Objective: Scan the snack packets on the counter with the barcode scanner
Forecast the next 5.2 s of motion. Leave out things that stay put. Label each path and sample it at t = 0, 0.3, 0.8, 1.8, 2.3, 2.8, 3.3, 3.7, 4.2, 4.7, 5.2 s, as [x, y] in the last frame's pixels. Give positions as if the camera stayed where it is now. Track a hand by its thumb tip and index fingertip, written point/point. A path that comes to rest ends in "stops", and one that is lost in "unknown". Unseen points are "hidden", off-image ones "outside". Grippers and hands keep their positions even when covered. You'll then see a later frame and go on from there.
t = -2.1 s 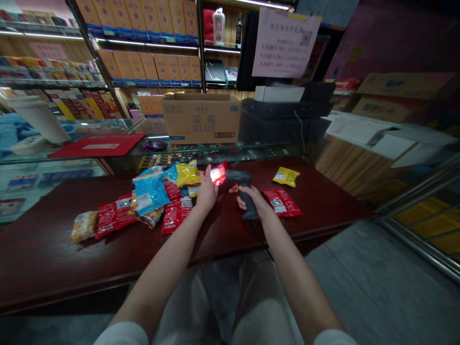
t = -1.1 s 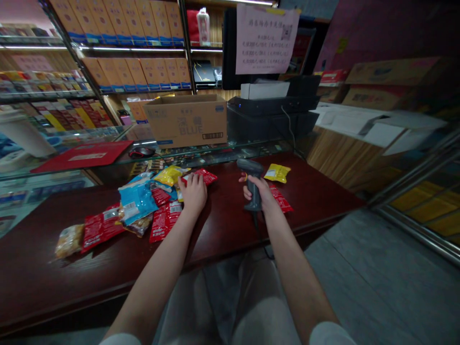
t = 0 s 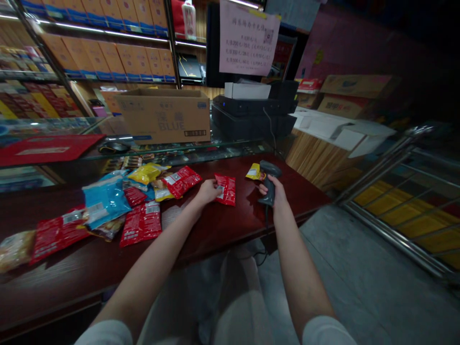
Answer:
black barcode scanner: [269, 181] [259, 182] [212, 190] [258, 176] [276, 179] [274, 179] [217, 197] [202, 204] [200, 204] [215, 201] [207, 190]
red snack packet: [225, 190] [200, 163] [181, 165] [176, 170] [177, 175] stops
yellow snack packet: [254, 172] [254, 172] [254, 172] [254, 172] [258, 170] [239, 168] [178, 173] [177, 172] [180, 173] [176, 191] [188, 219]
left hand: [220, 192]/[222, 186] [200, 172]/[196, 155] [192, 177]/[183, 154] [179, 172]/[172, 158] [256, 177]/[245, 170] [241, 180]/[235, 169] [187, 182]/[183, 175] [185, 183]/[184, 177] [186, 187]/[184, 175] [167, 201]/[164, 182] [214, 185]/[215, 185]
right hand: [267, 175]/[265, 175] [255, 176]/[251, 177] [205, 186]/[202, 184] [252, 171]/[249, 171] [274, 174]/[272, 174] [272, 173]/[266, 174] [210, 195]/[209, 194] [190, 203]/[193, 201] [187, 204]/[193, 203] [205, 200]/[210, 196] [201, 204]/[213, 192]

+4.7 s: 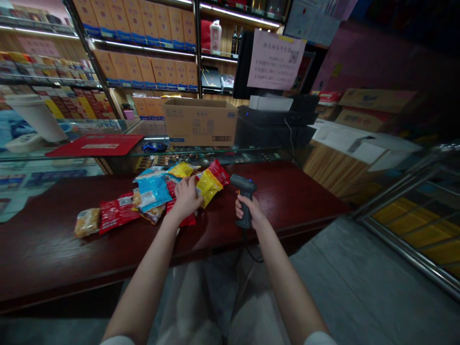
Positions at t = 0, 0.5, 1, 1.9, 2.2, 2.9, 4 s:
black barcode scanner: [244, 198] [236, 188] [204, 187] [216, 180] [217, 183] [220, 186] [201, 183]
red snack packet: [215, 171] [215, 171] [215, 171] hidden hidden hidden [229, 188]
yellow snack packet: [208, 187] [219, 212] [218, 212] [255, 170] [253, 174] [250, 175] [284, 175]
left hand: [199, 196]/[197, 179] [244, 184]/[242, 185] [203, 180]/[209, 192] [216, 169]/[221, 185] [217, 174]/[219, 192] [223, 177]/[223, 194] [204, 165]/[207, 175]
right hand: [237, 196]/[238, 194] [232, 200]/[241, 191] [219, 214]/[227, 193] [255, 174]/[259, 171] [253, 176]/[255, 173] [250, 177]/[253, 173] [231, 188]/[239, 183]

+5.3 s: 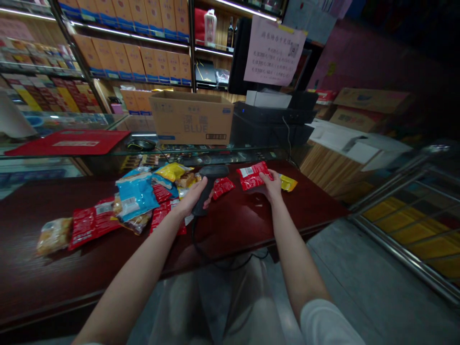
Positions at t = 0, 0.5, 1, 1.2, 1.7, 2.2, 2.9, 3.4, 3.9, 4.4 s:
black barcode scanner: [206, 186] [194, 183] [195, 184] [202, 183] [212, 190] [207, 187] [181, 183] [195, 180] [203, 184] [199, 182]
red snack packet: [223, 187] [223, 187] [244, 169] [251, 173] [243, 176] [253, 175] [266, 178] stops
red snack packet: [254, 175] [272, 178] stops
small clear-wrapped biscuit: hidden hidden [202, 178] [202, 178] [202, 178] [202, 179] [201, 179] [240, 168] [229, 174] [243, 170]
left hand: [210, 176]/[211, 190] [193, 166]/[200, 183] [194, 168]/[201, 186] [203, 172]/[211, 185] [216, 180]/[220, 191] [210, 176]/[214, 188] [182, 161]/[188, 176] [196, 168]/[201, 181] [205, 174]/[212, 185] [206, 173]/[206, 186]
right hand: [260, 172]/[266, 170] [260, 177]/[262, 170] [248, 175]/[253, 172] [256, 172]/[260, 171] [246, 173]/[246, 171] [256, 173]/[262, 167] [200, 182]/[209, 179] [239, 176]/[244, 171] [230, 184]/[232, 173] [245, 175]/[250, 165]

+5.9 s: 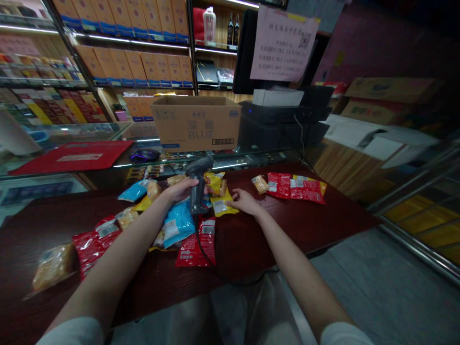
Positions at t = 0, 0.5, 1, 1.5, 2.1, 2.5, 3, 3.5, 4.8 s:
black barcode scanner: [198, 182] [215, 204] [219, 210] [220, 211] [209, 205] [213, 207] [214, 208] [212, 207] [209, 203]
yellow snack packet: [224, 204] [238, 210] [252, 189] [248, 184] [280, 194] stops
small clear-wrapped biscuit: [214, 181] [214, 181] hidden hidden [230, 188] [250, 176] [242, 183] hidden [276, 177]
yellow snack packet: [215, 185] [215, 185] [215, 185] [215, 185] [215, 185] [215, 185] [215, 185] [215, 185] [254, 189]
left hand: [199, 181]/[209, 182] [220, 193]/[226, 204] [219, 200]/[229, 206] [223, 201]/[229, 210] [211, 193]/[216, 203] [212, 196]/[221, 203] [212, 197]/[221, 204] [211, 197]/[219, 206] [208, 190]/[220, 201]
right hand: [224, 204]/[228, 193] [231, 213]/[235, 202] [248, 186]/[251, 178] [247, 185]/[250, 175] [230, 195]/[234, 185] [256, 174]/[246, 177] [247, 182]/[239, 182] unknown

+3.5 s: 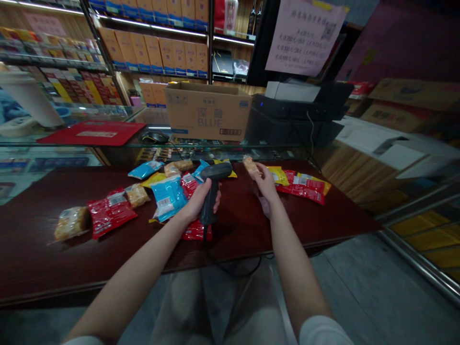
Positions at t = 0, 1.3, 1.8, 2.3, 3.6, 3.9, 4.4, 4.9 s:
black barcode scanner: [212, 189] [210, 185] [212, 190] [218, 192] [176, 175] [184, 176] [208, 186] [208, 187]
yellow snack packet: [225, 166] [252, 170] [252, 169] [243, 174] [244, 186] stops
small blue snack packet: [200, 170] [200, 170] [200, 170] [200, 170] [203, 172] [236, 167] [247, 173] [239, 179]
left hand: [212, 178]/[219, 189] [210, 172]/[221, 186] [215, 177]/[225, 188] [221, 182]/[230, 193] [176, 159]/[188, 174] [185, 162]/[198, 173] [210, 175]/[220, 188] [210, 175]/[219, 185]

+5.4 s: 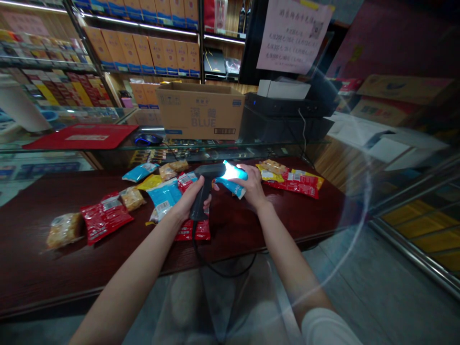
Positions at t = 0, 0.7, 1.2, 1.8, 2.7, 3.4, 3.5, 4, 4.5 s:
black barcode scanner: [205, 188] [194, 185] [194, 178] [194, 170] [210, 187] [202, 181] [193, 182] [166, 179] [170, 183]
small blue snack packet: [233, 178] [250, 173] [241, 175] stops
red snack packet: [192, 228] [192, 228] [192, 228] [238, 172] [243, 170] [252, 169] [253, 173] [253, 181] [253, 181]
red snack packet: [186, 181] [186, 181] [186, 181] [186, 181] [186, 181] [186, 181] [186, 181] [186, 181] [219, 168]
left hand: [205, 175]/[216, 186] [195, 170]/[208, 184] unknown
right hand: [235, 181]/[228, 181] [251, 178]/[252, 166] [211, 205]/[216, 182] [237, 178]/[242, 165] [244, 176]/[249, 166] [253, 174]/[262, 164] [259, 173]/[267, 164] [208, 181]/[210, 172] [231, 176]/[238, 167]

